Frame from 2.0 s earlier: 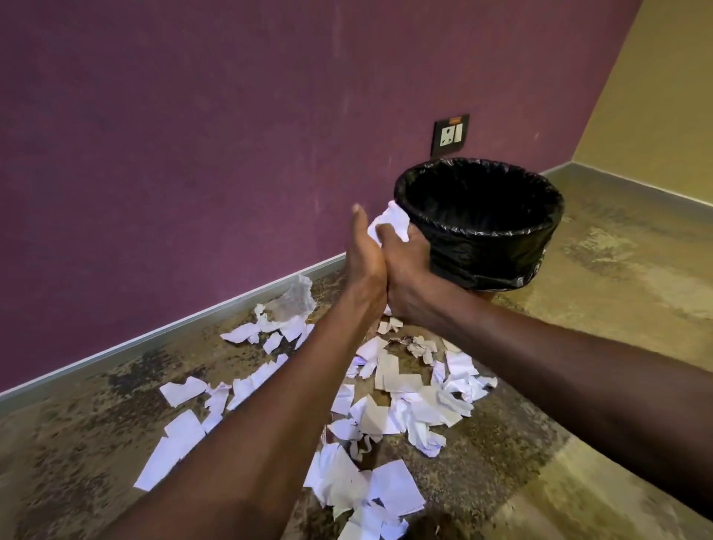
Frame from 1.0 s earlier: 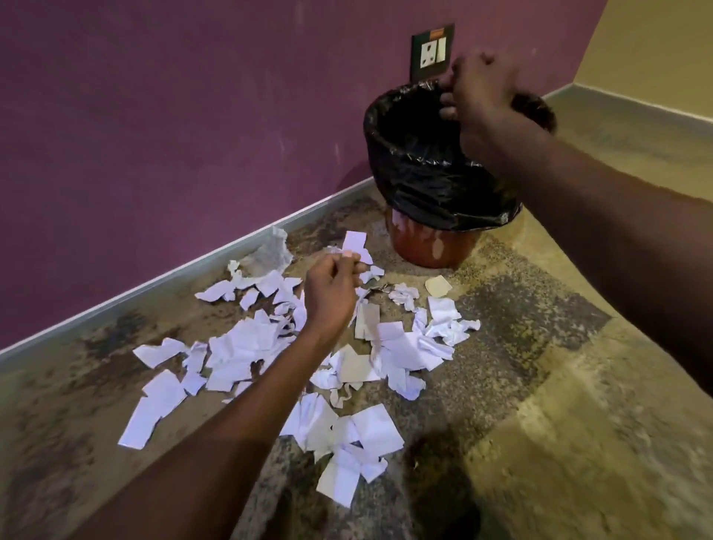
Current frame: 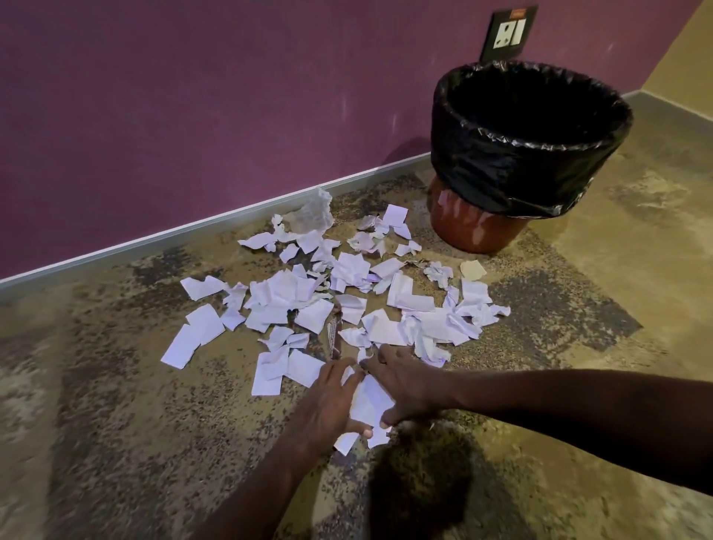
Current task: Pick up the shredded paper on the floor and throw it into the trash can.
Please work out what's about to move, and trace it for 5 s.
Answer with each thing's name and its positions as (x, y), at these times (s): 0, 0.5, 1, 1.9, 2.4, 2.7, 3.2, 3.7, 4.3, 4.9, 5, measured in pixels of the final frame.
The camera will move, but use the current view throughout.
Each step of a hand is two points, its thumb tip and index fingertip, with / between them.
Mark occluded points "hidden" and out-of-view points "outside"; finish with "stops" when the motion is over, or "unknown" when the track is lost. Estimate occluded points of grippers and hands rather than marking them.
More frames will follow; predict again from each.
handful of torn white paper: (370, 405) (363, 405) (360, 352) (361, 362) (359, 381) (320, 392) (332, 346) (347, 318) (347, 275) (430, 133) (466, 92)
left hand: (375, 437)/(361, 371) (346, 403)/(349, 381) (321, 338)/(325, 338) (294, 369)/(309, 355) (342, 388)/(319, 370) (329, 374)/(316, 375) (314, 327)/(307, 329) (313, 310)/(312, 300) (326, 277)/(319, 286) (404, 99)/(412, 120) (445, 58)/(444, 75)
right hand: (382, 425)/(363, 360) (377, 406)/(373, 388) (389, 344)/(374, 334) (376, 346)/(370, 346) (353, 389)/(374, 380) (364, 448)/(329, 429) (359, 395)/(354, 390) (334, 312)/(355, 309) (341, 259)/(356, 261) (422, 124)/(426, 128) (456, 89)/(460, 90)

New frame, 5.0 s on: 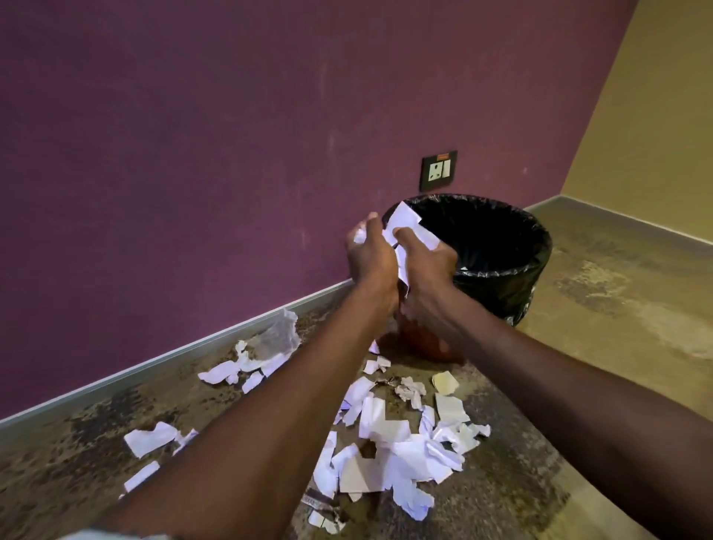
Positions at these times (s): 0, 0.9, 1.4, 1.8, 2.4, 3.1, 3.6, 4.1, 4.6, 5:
handful of torn white paper: (405, 468) (405, 468) (405, 468) (405, 468) (405, 468) (405, 468) (405, 468) (405, 468) (390, 466) (387, 460)
left hand: (376, 214)/(380, 223) (417, 220)/(422, 232) (368, 381)/(372, 386) outside/(343, 511) outside (337, 531)/(343, 526) (327, 504)/(368, 527) (319, 518)/(322, 539) (318, 505)/(316, 538) (324, 502)/(332, 529)
right hand: (390, 237)/(394, 237) (483, 182)/(474, 206) (408, 246)/(406, 261) (395, 444)/(396, 424) outside outside outside (353, 501)/(356, 497) (394, 476)/(393, 477) (400, 460)/(401, 465)

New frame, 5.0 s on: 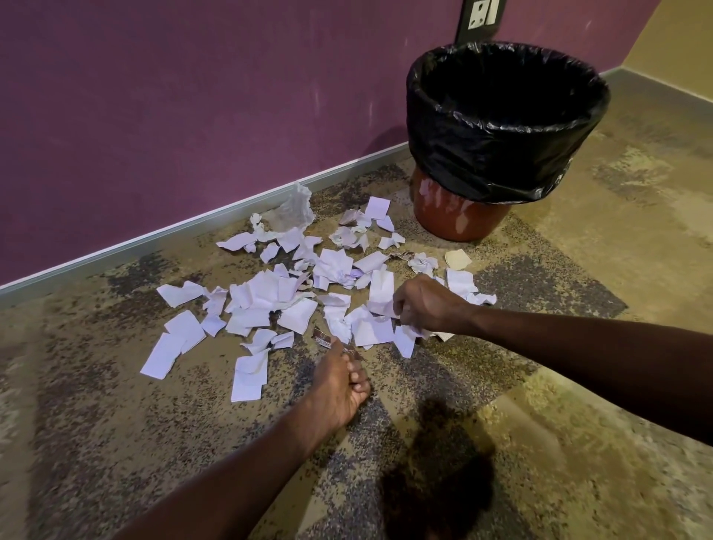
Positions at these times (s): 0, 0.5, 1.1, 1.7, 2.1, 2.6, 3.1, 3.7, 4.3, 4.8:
handful of torn white paper: (399, 312) (391, 303) (410, 158) (499, 114) hidden hidden hidden hidden hidden hidden
handful of torn white paper: (467, 288) (467, 288) (467, 288) (467, 288) (467, 288) (467, 288) (467, 288) (466, 295) (387, 316) (372, 324)
left hand: (340, 343)/(348, 360) (338, 313)/(352, 324) (388, 182)/(404, 177) outside/(541, 47) outside/(509, 41) (373, 153)/(402, 172) (344, 287)/(363, 306) (371, 291)/(392, 309) (379, 291)/(399, 294) (372, 312)/(376, 308)
right hand: (411, 315)/(411, 319) (402, 301)/(399, 300) (418, 170)/(415, 163) (522, 43)/(524, 69) (536, 52)/(524, 55) (454, 125)/(463, 140) (466, 286)/(459, 252) (476, 287)/(466, 285) (385, 316)/(386, 295) (387, 273)/(399, 289)

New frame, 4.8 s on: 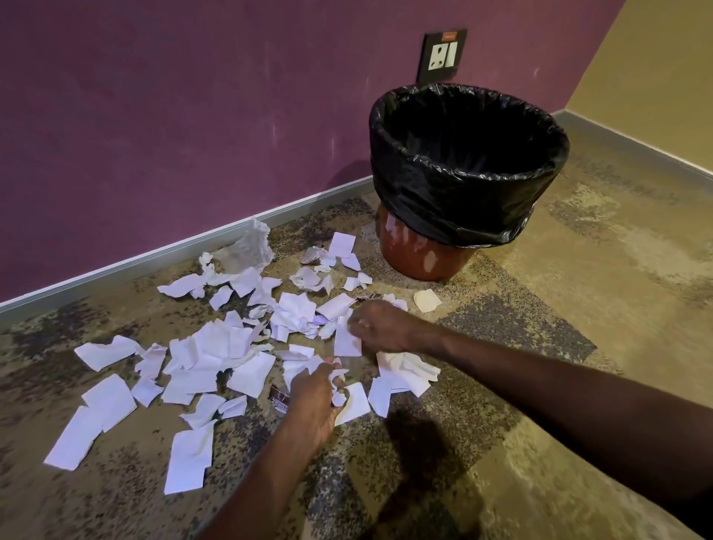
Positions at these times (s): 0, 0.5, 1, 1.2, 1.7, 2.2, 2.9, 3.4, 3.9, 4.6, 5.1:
handful of torn white paper: (338, 386) (327, 382) (323, 388) (320, 389) (309, 401) (312, 400) (326, 313) (440, 135) (470, 142) hidden hidden
left hand: (337, 370)/(342, 365) (316, 340)/(326, 364) (313, 341)/(323, 365) (309, 341)/(320, 367) (301, 344)/(308, 376) (300, 343)/(310, 367) (302, 272)/(325, 294) (399, 55)/(476, 110) outside/(516, 63) (380, 73)/(428, 115) (335, 299)/(346, 303)
right hand: (353, 324)/(366, 342) (391, 289)/(386, 293) (418, 290)/(409, 283) (403, 290)/(400, 294) (388, 300)/(383, 303) (387, 341)/(390, 337) (379, 261)/(376, 253) (429, 118)/(427, 107) (484, 74)/(483, 106) (452, 111)/(441, 134) (410, 368)/(402, 322)

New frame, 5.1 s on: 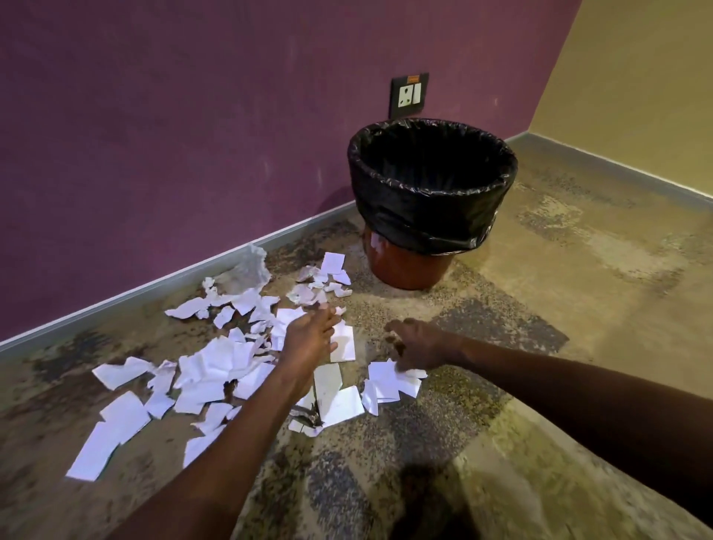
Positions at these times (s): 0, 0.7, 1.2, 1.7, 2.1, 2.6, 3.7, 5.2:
handful of torn white paper: (371, 390) (382, 383) (381, 386) (361, 365) (338, 383) (365, 393) (364, 392) (325, 406)
left hand: (326, 306)/(337, 310) (357, 365)/(367, 369) (355, 363)/(365, 368) (344, 346)/(363, 355) (307, 362)/(326, 365) (320, 357)/(333, 366) (319, 370)/(332, 370) (289, 380)/(291, 398)
right hand: (399, 366)/(390, 327) (405, 366)/(396, 361) (400, 397)/(393, 363) (367, 349)/(354, 323) (335, 361)/(335, 354) (374, 383)/(382, 380) (382, 392)/(383, 376) (363, 402)/(351, 391)

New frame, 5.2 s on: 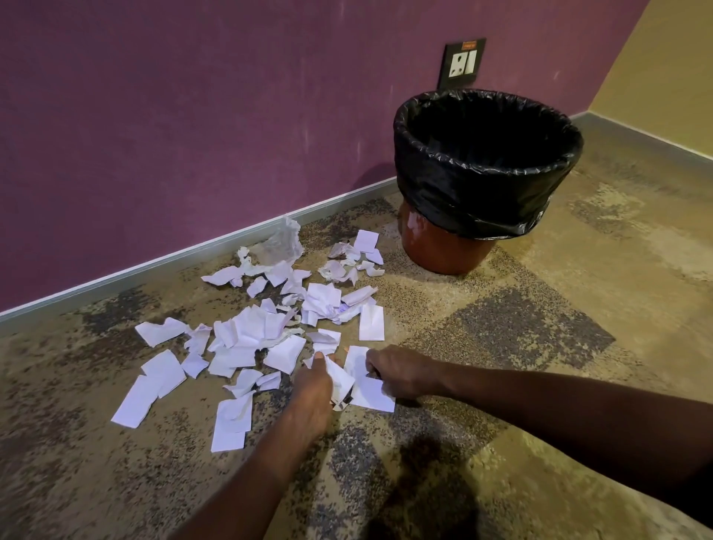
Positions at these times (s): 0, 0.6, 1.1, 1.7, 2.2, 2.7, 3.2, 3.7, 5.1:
handful of torn white paper: (352, 382) (351, 381) (335, 370) (347, 361) (330, 356) (301, 357) (291, 360) (301, 363) (434, 94)
left hand: (319, 354)/(319, 371) (296, 349)/(319, 366) (294, 350)/(319, 370) (310, 347)/(327, 364) (325, 334)/(335, 355) (287, 345)/(281, 367) (269, 354)/(264, 378) (279, 361)/(263, 376) (390, 64)/(447, 105)
right hand: (391, 383)/(379, 370) (383, 407)/(390, 388) (348, 371)/(351, 362) (370, 369)/(371, 353) (330, 376)/(331, 369) (329, 363)/(321, 352) (326, 391)/(311, 362) (336, 367)/(333, 363) (420, 116)/(415, 113)

